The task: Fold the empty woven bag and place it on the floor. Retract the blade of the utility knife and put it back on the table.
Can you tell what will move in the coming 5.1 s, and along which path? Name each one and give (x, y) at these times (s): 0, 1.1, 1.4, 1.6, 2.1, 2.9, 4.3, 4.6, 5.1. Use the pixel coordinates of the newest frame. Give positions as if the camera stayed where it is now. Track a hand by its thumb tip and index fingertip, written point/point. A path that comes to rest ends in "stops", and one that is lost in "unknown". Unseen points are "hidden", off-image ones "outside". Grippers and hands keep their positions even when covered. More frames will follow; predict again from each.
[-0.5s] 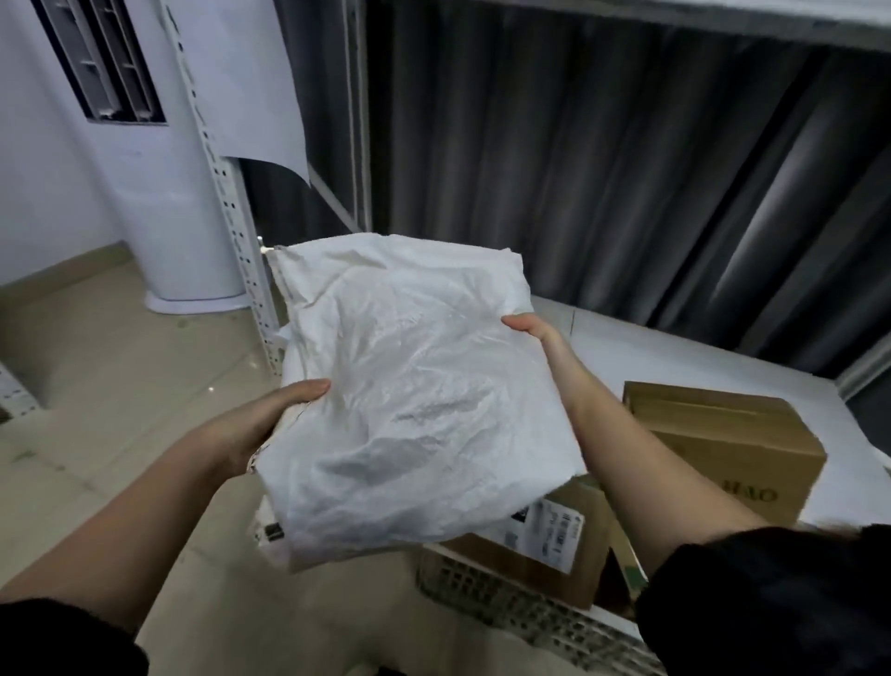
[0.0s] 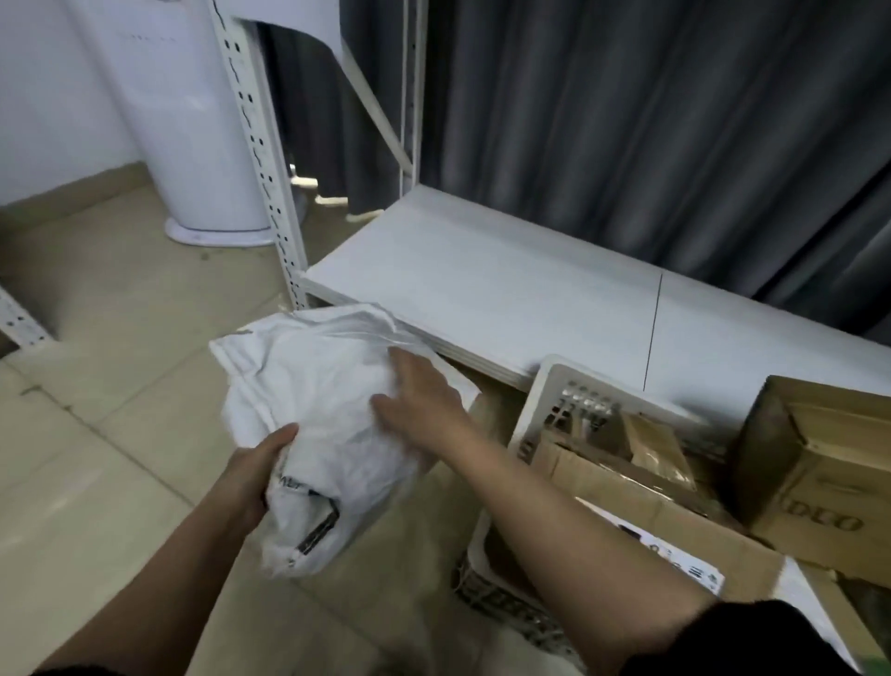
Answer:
white woven bag: (338, 425) (379, 469) (380, 449) (378, 455) (373, 447) (456, 547) stops
left hand: (301, 425)/(304, 430) (368, 501)/(363, 443) (363, 501)/(355, 457) (356, 505)/(343, 464) (345, 478)/(329, 476) (512, 446)/(509, 440) outside outside outside
right hand: (372, 392)/(392, 344) (349, 595)/(365, 531) (387, 510)/(406, 492) (370, 539)/(390, 486) (366, 512)/(394, 467) (551, 496)/(548, 487) outside outside outside

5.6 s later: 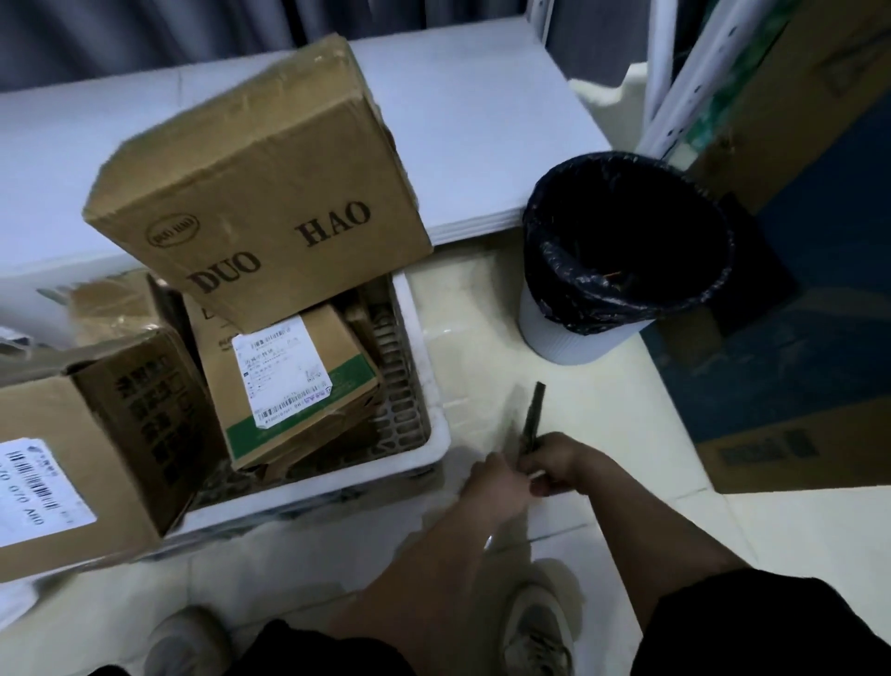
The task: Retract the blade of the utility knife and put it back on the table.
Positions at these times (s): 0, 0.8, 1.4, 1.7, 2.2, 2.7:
silver utility knife: (529, 435) (160, 163) outside outside outside (57, 263)
left hand: (521, 473)/(515, 473) (197, 315)/(152, 445) outside outside outside (94, 395)/(117, 480)
right hand: (517, 472)/(519, 469) (110, 144)/(116, 234) outside outside outside (71, 286)/(11, 309)

